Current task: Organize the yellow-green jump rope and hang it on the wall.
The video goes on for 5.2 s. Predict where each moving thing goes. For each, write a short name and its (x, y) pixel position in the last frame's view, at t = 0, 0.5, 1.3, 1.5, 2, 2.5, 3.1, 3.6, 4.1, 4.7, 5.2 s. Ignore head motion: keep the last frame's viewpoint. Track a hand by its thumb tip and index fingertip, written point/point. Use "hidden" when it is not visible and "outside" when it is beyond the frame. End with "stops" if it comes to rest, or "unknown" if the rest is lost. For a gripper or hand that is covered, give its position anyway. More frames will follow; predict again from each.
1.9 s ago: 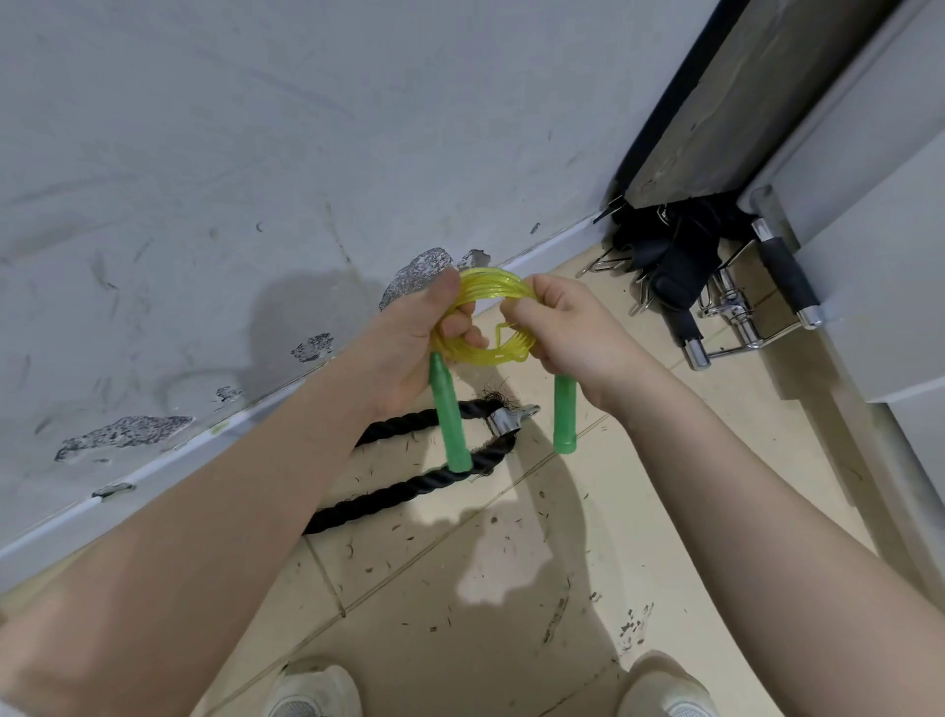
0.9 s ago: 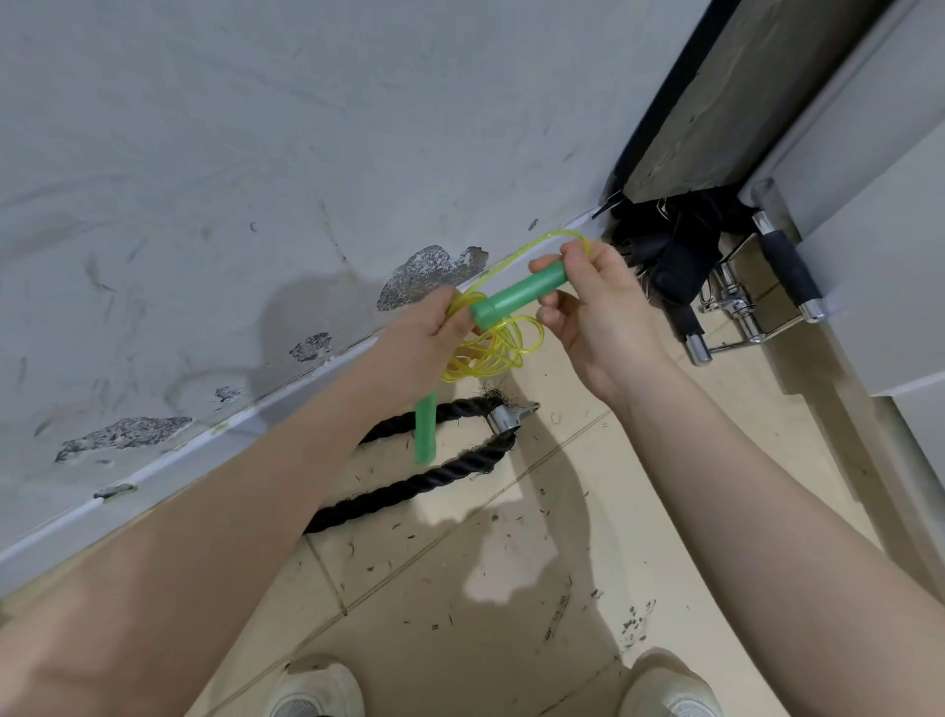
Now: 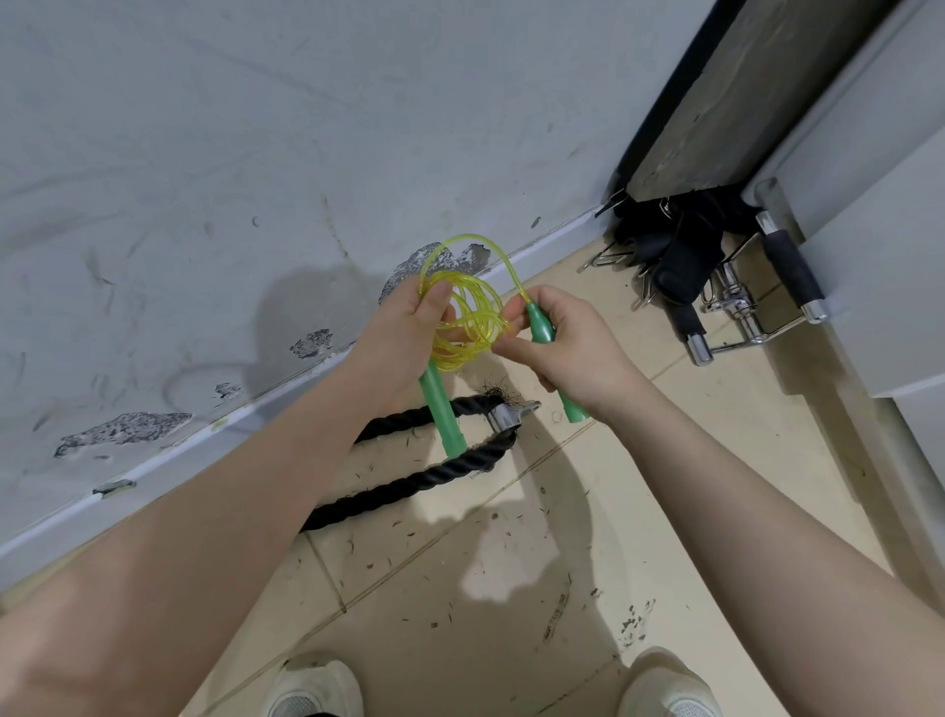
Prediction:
yellow-green jump rope with green handles: (467, 325) (460, 324) (484, 326) (494, 324) (489, 319) (486, 340) (480, 339) (477, 340) (480, 337) (493, 317) (474, 309)
left hand: (441, 278)/(449, 308) (437, 287)/(446, 309) (465, 286)/(470, 328) (487, 293)/(498, 345) (496, 309)/(471, 323) (498, 322)/(476, 333) (433, 248)/(464, 315) (455, 256)/(440, 309) (453, 251)/(461, 304) (464, 244)/(492, 279) (495, 241)/(493, 276)
right hand: (488, 339)/(501, 321) (509, 365)/(492, 359) (483, 321)/(485, 321) (500, 321)/(509, 330) (490, 323)/(505, 312) (486, 333)/(486, 327) (477, 318)/(459, 333) (521, 245)/(524, 221) (511, 236)/(478, 250) (466, 287)/(462, 241) (496, 302)/(494, 201)

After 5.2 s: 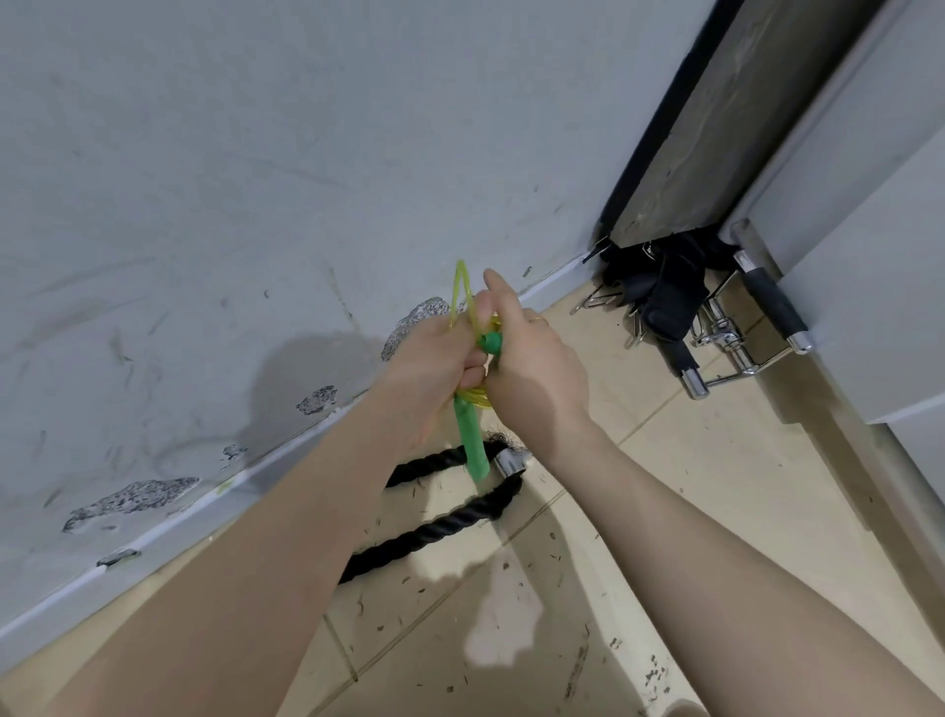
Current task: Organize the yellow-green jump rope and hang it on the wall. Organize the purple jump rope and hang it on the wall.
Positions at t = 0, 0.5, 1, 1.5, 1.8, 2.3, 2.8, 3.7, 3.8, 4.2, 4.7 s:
yellow-green jump rope with green handles: (475, 362) (492, 292) outside hidden hidden hidden hidden hidden hidden hidden hidden
left hand: (492, 299)/(492, 332) (487, 277)/(454, 267) outside unknown
right hand: (496, 355)/(488, 262) (584, 260)/(576, 242) unknown

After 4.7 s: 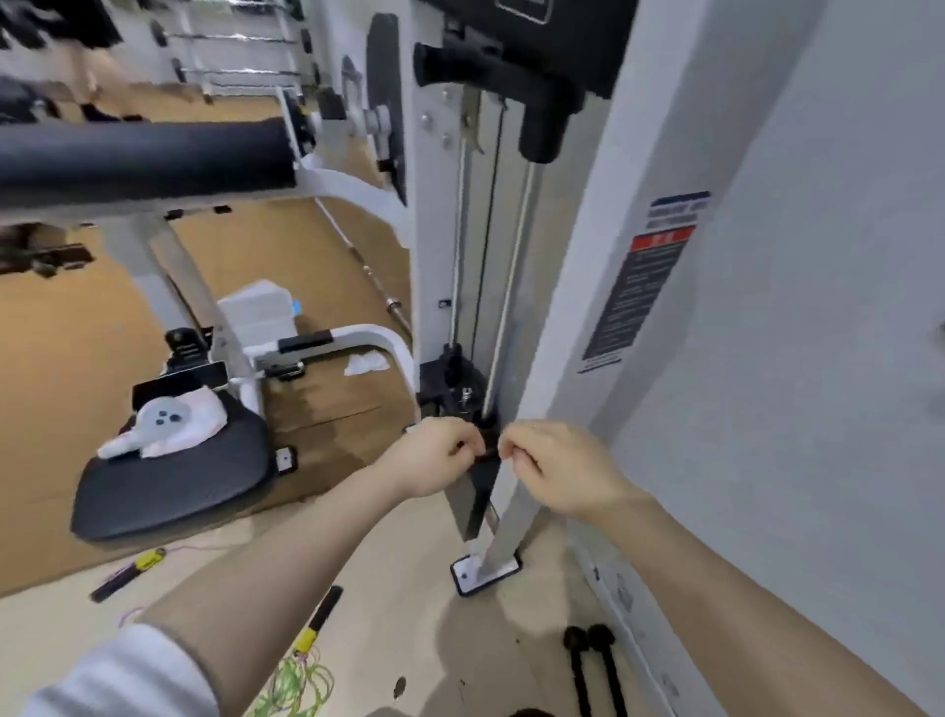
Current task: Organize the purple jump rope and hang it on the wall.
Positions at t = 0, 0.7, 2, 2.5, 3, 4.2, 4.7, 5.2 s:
purple jump rope with black-and-yellow handles: (192, 591) (192, 591) (192, 591) (192, 591) (192, 591) (110, 584) (115, 565) (98, 565)
left hand: (469, 443)/(482, 449) (159, 536)/(181, 533) outside unknown
right hand: (520, 445)/(502, 447) (280, 522)/(280, 539) outside/(3, 394) outside (62, 609)/(84, 611) (52, 575)/(84, 562) (63, 601)/(49, 604) (48, 557)/(34, 561)

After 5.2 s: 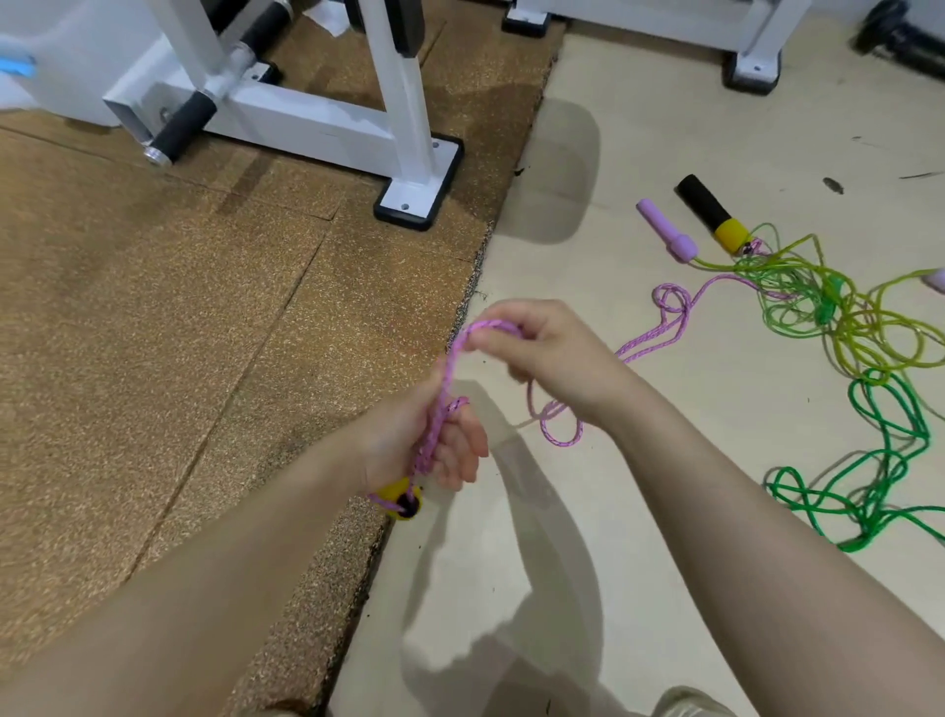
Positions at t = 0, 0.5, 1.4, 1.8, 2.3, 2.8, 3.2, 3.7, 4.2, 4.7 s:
purple jump rope with black-and-yellow handles: (450, 384) (451, 412) (464, 396) (406, 409) (427, 372) (445, 391) (397, 381) (443, 384) (411, 402) (392, 363)
left hand: (459, 358)/(491, 457) (483, 358)/(496, 402) (481, 354)/(519, 328) (426, 347)/(423, 321) (441, 304)/(478, 293) (422, 309)/(510, 389) (408, 302)/(421, 320) (405, 283)/(522, 364) (429, 356)/(459, 409) (387, 294)/(438, 297)
right hand: (467, 336)/(467, 350) (476, 405)/(459, 392) (519, 340)/(514, 359) (438, 475)/(444, 482) (477, 400)/(479, 428) (490, 301)/(490, 316) (420, 463)/(442, 493) (500, 346)/(510, 378) (389, 483)/(388, 492) (467, 474)/(478, 493)

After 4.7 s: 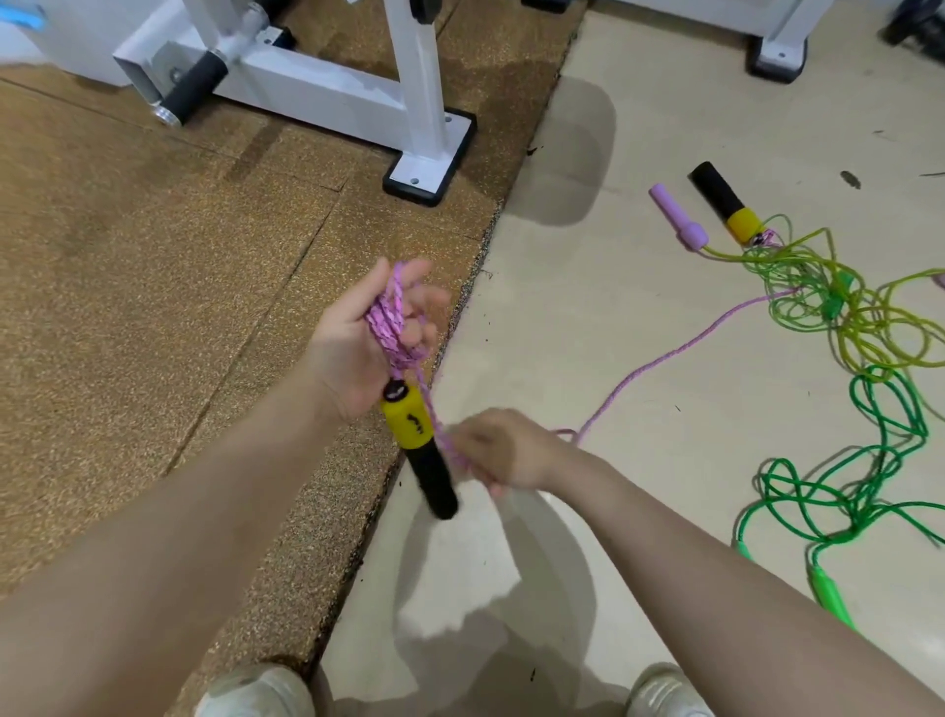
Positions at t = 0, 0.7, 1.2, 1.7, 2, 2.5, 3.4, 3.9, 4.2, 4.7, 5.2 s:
purple jump rope with black-and-yellow handles: (396, 337) (448, 380) (391, 367) (440, 346) (399, 372) (454, 354) (403, 355) (468, 408) (467, 407) (462, 408) (480, 384)
left hand: (393, 259)/(444, 267) (452, 294)/(540, 353) (398, 284)/(441, 310) (418, 251)/(505, 293) (439, 347)/(457, 390) (459, 264)/(517, 311) (432, 279)/(455, 307) (471, 296)/(471, 453) (502, 326)/(470, 414) (476, 316)/(500, 412) (477, 316)/(492, 349)
right hand: (465, 447)/(475, 463) (477, 324)/(497, 364) (397, 460)/(413, 460) (493, 400)/(489, 415) (400, 481)/(420, 491) (479, 405)/(481, 428) (441, 470)/(433, 455) (480, 320)/(489, 329) (475, 349)/(459, 348) (457, 368)/(484, 407) (473, 350)/(474, 378)

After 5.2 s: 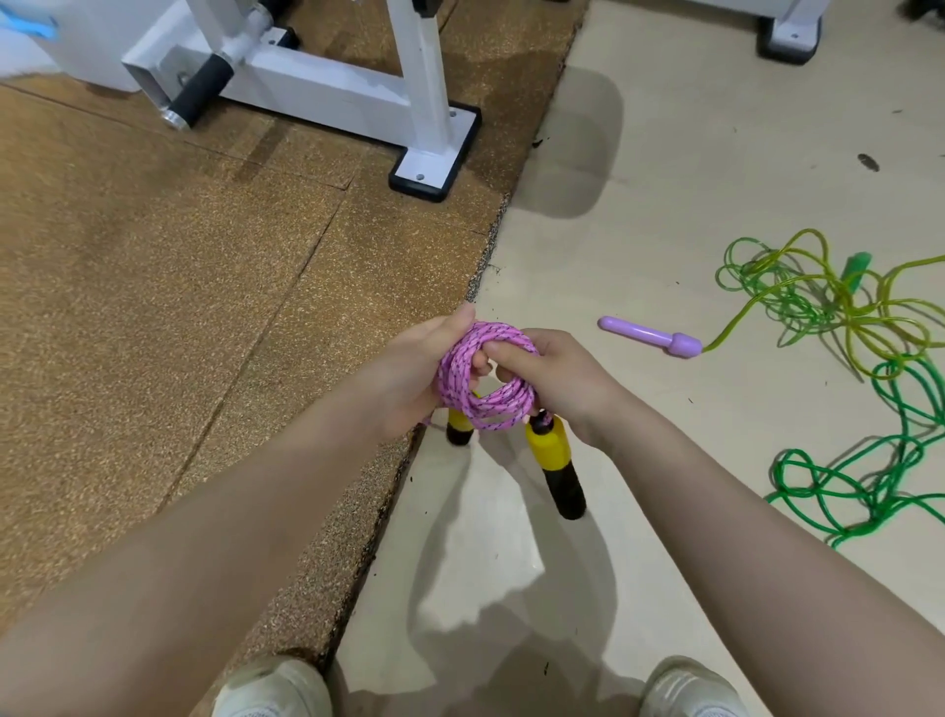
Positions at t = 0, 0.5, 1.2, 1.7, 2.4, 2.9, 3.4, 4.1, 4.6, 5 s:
purple jump rope with black-and-yellow handles: (487, 378) (508, 365) (494, 379) (446, 374) (510, 383) (514, 390) (524, 379) (465, 328) (479, 346) (473, 335)
left hand: (484, 310)/(500, 343) (477, 380)/(491, 380) (500, 362)/(509, 354) (457, 355)/(459, 356) (509, 363)/(515, 358) (508, 373)/(514, 360) (559, 366)/(558, 337) (454, 309)/(478, 311) (487, 350)/(480, 338) (462, 349)/(452, 300)
right hand: (480, 344)/(481, 372) (510, 325)/(522, 363) (482, 354)/(493, 378) (531, 484)/(523, 465) (508, 189)/(518, 262) (532, 212)/(543, 265) (578, 218)/(547, 245) (478, 342)/(471, 333) (499, 360)/(507, 363) (477, 351)/(462, 333)

